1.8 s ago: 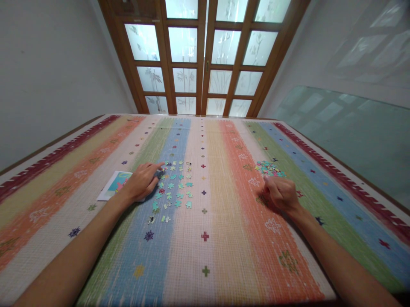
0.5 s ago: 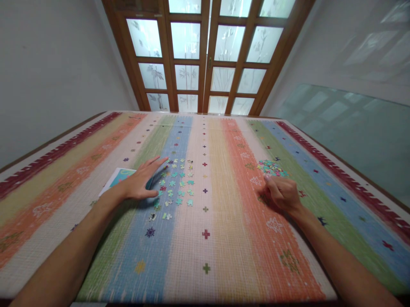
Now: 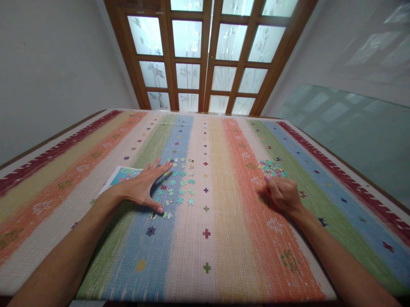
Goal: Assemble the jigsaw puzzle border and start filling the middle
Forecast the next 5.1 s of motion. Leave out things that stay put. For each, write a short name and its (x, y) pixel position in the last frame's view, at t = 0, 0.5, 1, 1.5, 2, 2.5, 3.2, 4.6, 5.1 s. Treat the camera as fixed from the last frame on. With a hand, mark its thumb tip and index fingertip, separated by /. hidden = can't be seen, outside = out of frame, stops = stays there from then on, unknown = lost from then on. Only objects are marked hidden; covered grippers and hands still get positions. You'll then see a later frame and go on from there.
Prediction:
pale green patterned jigsaw piece: (169, 201) (169, 201) (169, 201) (169, 201) (169, 201) (169, 201) (168, 207) (203, 204) (221, 202)
left hand: (162, 212)/(172, 165) (166, 188)/(168, 162) (169, 187)/(170, 164) (169, 184)/(170, 164) (165, 175)/(169, 163) (158, 164)/(161, 159) (159, 165)/(162, 163) stops
right hand: (266, 179)/(271, 196) (266, 178)/(272, 195) (262, 177)/(267, 192) (216, 191)/(215, 194) (177, 204)/(177, 202) (170, 205)/(172, 203) (171, 206)/(171, 205) (203, 201)/(202, 202) (152, 219)/(157, 216)

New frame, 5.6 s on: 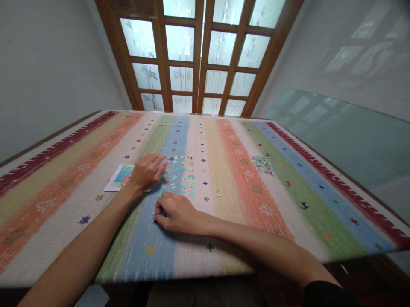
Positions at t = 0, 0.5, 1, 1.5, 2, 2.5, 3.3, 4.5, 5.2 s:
pale green patterned jigsaw piece: (220, 193) hidden hidden hidden hidden (219, 201) stops
white and dark patterned jigsaw piece: (188, 198) (215, 186) (220, 192) (220, 193) (219, 199) stops
left hand: (165, 163)/(167, 160) (195, 193)/(195, 193) (230, 231)/(225, 206) (229, 230)/(224, 205) (228, 230)/(223, 212) (228, 230)/(222, 213) (194, 167)/(192, 160) (195, 168)/(192, 163) (194, 167)/(188, 160)
right hand: (156, 217)/(157, 216) (216, 187)/(214, 187) (224, 193)/(221, 193) (225, 193)/(224, 195) (224, 201)/(222, 202) (224, 202)/(220, 201) (225, 201)/(223, 201) stops

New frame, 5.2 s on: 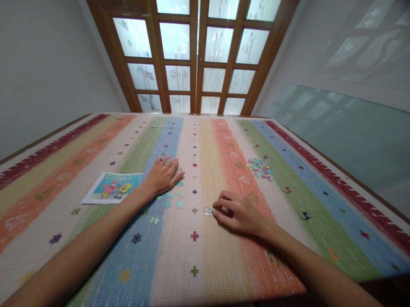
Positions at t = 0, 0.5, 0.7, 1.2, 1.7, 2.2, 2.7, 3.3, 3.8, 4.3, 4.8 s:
jigsaw piece with a dark spot: hidden (195, 166) (215, 190) (214, 210) stops
left hand: (183, 173)/(178, 165) (192, 183)/(197, 169) (206, 214)/(216, 193) (206, 224)/(213, 218) (208, 230)/(213, 224) (208, 232)/(214, 224) (209, 230)/(211, 225) (169, 217)/(164, 219) (150, 226)/(147, 222) (146, 190)/(145, 186) (144, 186)/(145, 181)
right hand: (216, 211)/(216, 213) (217, 204)/(213, 197) (221, 204)/(215, 195) (219, 203)/(217, 209) (218, 210)/(217, 213) (218, 214)/(216, 215) stops

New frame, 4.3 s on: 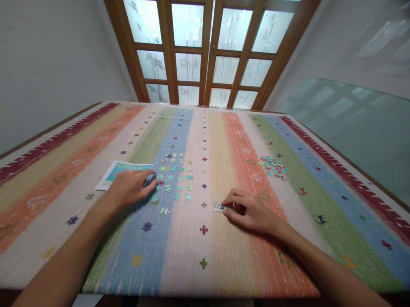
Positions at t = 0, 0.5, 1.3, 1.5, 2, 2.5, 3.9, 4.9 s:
left hand: (156, 181)/(154, 177) (154, 177)/(155, 172) (155, 176)/(159, 175) (156, 177)/(160, 176) (153, 180)/(163, 179) (152, 175)/(155, 173) (150, 178)/(161, 173) (159, 177)/(162, 175)

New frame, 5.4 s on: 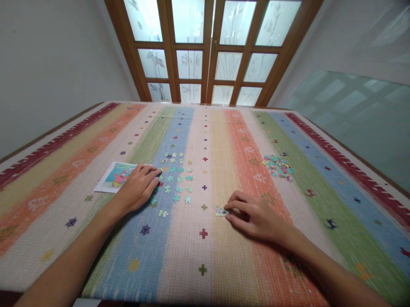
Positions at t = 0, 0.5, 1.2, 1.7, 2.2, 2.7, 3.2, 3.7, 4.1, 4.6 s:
left hand: (158, 178)/(163, 174) (158, 178)/(160, 176) (155, 180)/(159, 170) (161, 181)/(161, 176) (149, 176)/(157, 175) (145, 179)/(147, 189) (145, 181)/(142, 194) (144, 181)/(145, 190) (145, 172)/(147, 179) (148, 174)/(149, 182)

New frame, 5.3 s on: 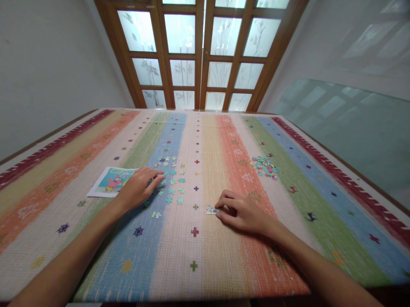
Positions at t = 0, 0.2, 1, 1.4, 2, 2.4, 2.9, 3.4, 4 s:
yellowish jigsaw piece: (182, 165) (182, 165) (181, 162) (180, 163) (193, 177) (201, 211) (200, 214) stops
left hand: (163, 179)/(163, 181) (171, 173)/(173, 169) (181, 165)/(183, 165) (180, 166)/(182, 167) (190, 180)/(191, 178) (204, 216)/(202, 214) (203, 223)/(201, 218) (202, 218)/(201, 219) (202, 219)/(202, 222)
right hand: (219, 213)/(217, 213) (220, 213)/(218, 213) (220, 214)/(217, 213) (220, 214)/(217, 212) (220, 213)/(217, 213) (217, 218)/(214, 217) stops

